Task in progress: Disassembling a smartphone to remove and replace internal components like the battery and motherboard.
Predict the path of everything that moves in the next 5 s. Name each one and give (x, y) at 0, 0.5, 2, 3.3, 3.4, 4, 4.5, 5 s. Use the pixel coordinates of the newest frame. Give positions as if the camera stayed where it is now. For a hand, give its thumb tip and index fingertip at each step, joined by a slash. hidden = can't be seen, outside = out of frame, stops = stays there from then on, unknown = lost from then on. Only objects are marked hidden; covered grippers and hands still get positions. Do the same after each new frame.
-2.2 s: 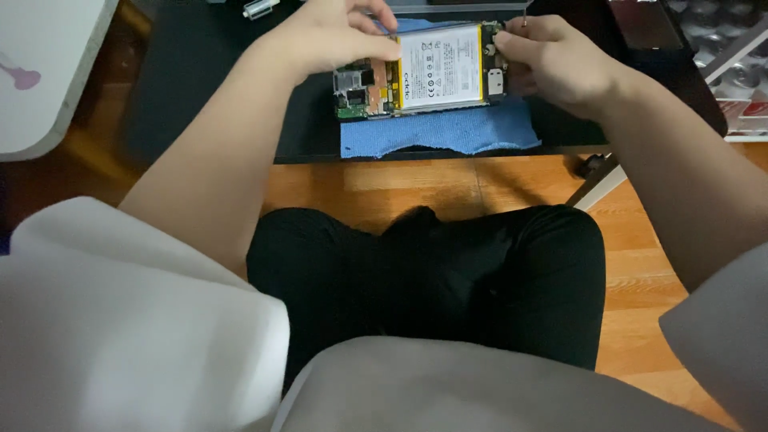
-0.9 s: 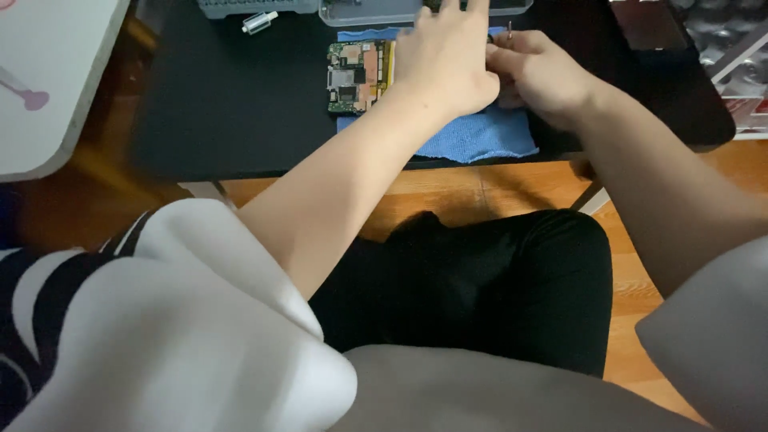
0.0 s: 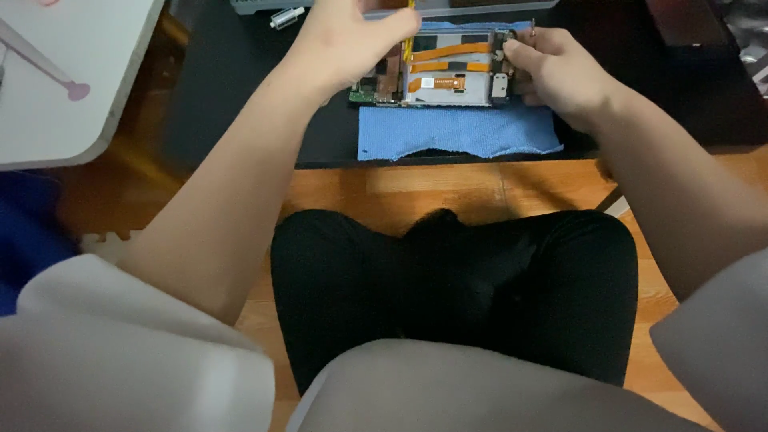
opened smartphone chassis: (434, 71) (435, 72) (436, 69) (504, 36) (599, 10) (624, 50) (649, 59) (623, 58)
white phone battery with yellow edges: (408, 36) (432, 58) (450, 68) (520, 35) (621, 19) (641, 53) (661, 60) (635, 62)
blue microfiber cloth: (456, 120) (456, 120) (456, 120) (456, 120) (456, 120) (460, 108) (455, 104) (447, 99)
left hand: (410, 23)/outside (450, 40)/(440, 1) (480, 58)/(476, 30) outside/(456, 0) (417, 48)/outside (436, 96)/(414, 54) (410, 63)/(418, 61) (477, 101)/(459, 50)
right hand: (507, 46)/(502, 61) (509, 47)/(497, 57) (506, 58)/(502, 57) (586, 29)/(590, 41) (684, 23)/(684, 35) (700, 72)/(724, 69) (709, 77)/(736, 80) (683, 72)/(707, 62)

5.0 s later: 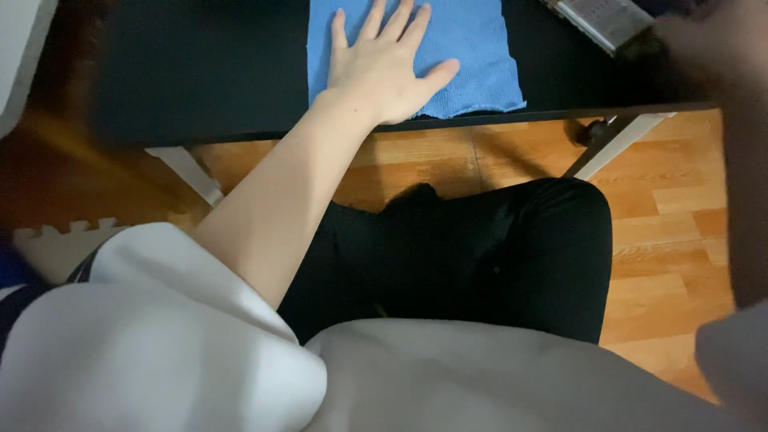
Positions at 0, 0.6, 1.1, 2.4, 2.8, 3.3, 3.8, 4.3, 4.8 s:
blue microfiber cloth: (420, 50) (418, 42) (414, 41) (414, 80) hidden hidden hidden hidden hidden
left hand: (450, 59)/(429, 3) (439, 46)/(424, 2) (427, 28)/outside (336, 86)/(348, 102) (424, 262)/(416, 231) (434, 243)/(408, 214) (433, 243)/(408, 234) (430, 192)/(422, 174) (406, 179)/(421, 149)
right hand: (652, 29)/(675, 19) (529, 117)/(537, 80) (443, 71)/(445, 25) (536, 93)/(522, 77) (431, 267)/(418, 233) (451, 249)/(434, 212) (454, 225)/(467, 237) (455, 200)/(462, 195) (412, 194)/(411, 160)

